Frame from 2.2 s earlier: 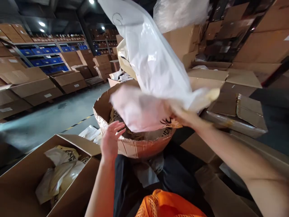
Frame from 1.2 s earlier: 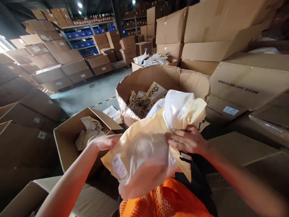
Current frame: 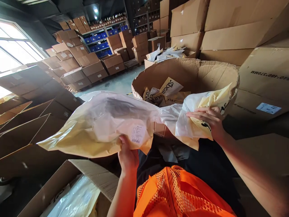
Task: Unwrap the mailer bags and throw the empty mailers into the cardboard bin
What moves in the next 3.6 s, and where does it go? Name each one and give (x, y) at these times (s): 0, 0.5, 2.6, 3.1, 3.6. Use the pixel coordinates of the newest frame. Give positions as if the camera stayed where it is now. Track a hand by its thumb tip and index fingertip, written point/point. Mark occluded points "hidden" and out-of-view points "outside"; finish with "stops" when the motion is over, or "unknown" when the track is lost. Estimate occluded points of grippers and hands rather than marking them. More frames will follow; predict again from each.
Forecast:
large yellow and clear mailer bag: (104, 125) (51, 162) hidden hidden hidden
small clear and yellow mailer bag: hidden (166, 117) hidden (113, 134) (113, 134)
crumpled white and yellow mailer bag: (194, 116) (198, 115) (222, 142) (172, 145) (163, 145)
left hand: (121, 134)/(120, 128) (66, 159)/(69, 149) unknown
right hand: (197, 120)/(186, 113) (198, 122)/(186, 116) (223, 147)/(209, 137) (175, 176)/(164, 177) (207, 159)/(187, 159)

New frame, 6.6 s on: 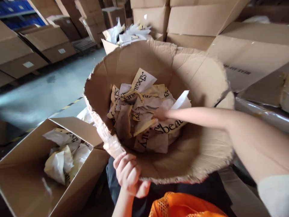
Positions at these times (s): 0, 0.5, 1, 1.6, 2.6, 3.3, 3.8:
round cardboard bin: (158, 112) (198, 159) hidden hidden hidden hidden hidden

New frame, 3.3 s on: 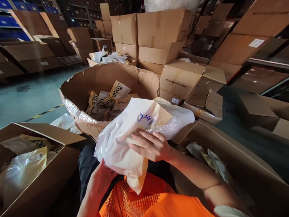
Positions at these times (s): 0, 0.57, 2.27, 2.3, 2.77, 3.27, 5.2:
mailer bag with blue handwriting: (129, 139) (127, 143) (30, 111) (31, 115) (62, 125) stops
white and cream mailer bag: hidden hidden (118, 132) (116, 133) (107, 141) (143, 144) hidden
bubble wrap piece: (176, 121) (176, 118) (158, 115) (155, 116) (144, 132) (160, 116) (127, 163)
left hand: (106, 158)/(112, 151) (99, 162)/(102, 151) (40, 111)/(47, 114) (51, 114)/(61, 119) (106, 159)/(108, 151) (133, 151)/(134, 146) (108, 173)/(111, 169)
right hand: (135, 147)/(130, 144) (134, 147)/(129, 142) (130, 137)/(123, 134) (130, 141)/(122, 138) (128, 171)/(118, 164) (166, 136)/(161, 138) (131, 155)/(125, 151)

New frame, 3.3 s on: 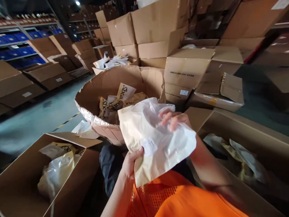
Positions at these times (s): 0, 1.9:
bubble wrap piece: (166, 112) (141, 160)
left hand: (144, 147)/(146, 143) (125, 170)/(127, 166)
right hand: (174, 130)/(171, 132) (144, 152)/(138, 148)

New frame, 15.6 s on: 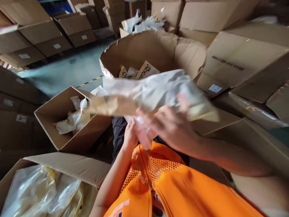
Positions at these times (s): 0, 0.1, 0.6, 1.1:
yellow and white mailer with pink label: (151, 95) (142, 104) (141, 105) (146, 106)
translucent pinkish plastic bag: (144, 131) (144, 141) (145, 138) (145, 141)
left hand: (139, 121)/(137, 120) (143, 131)/(137, 123) (133, 120)/(135, 116) (133, 120)/(135, 118)
right hand: (151, 124)/(138, 118) (142, 129)/(131, 124) (185, 122)/(195, 116) (173, 114)/(173, 106)

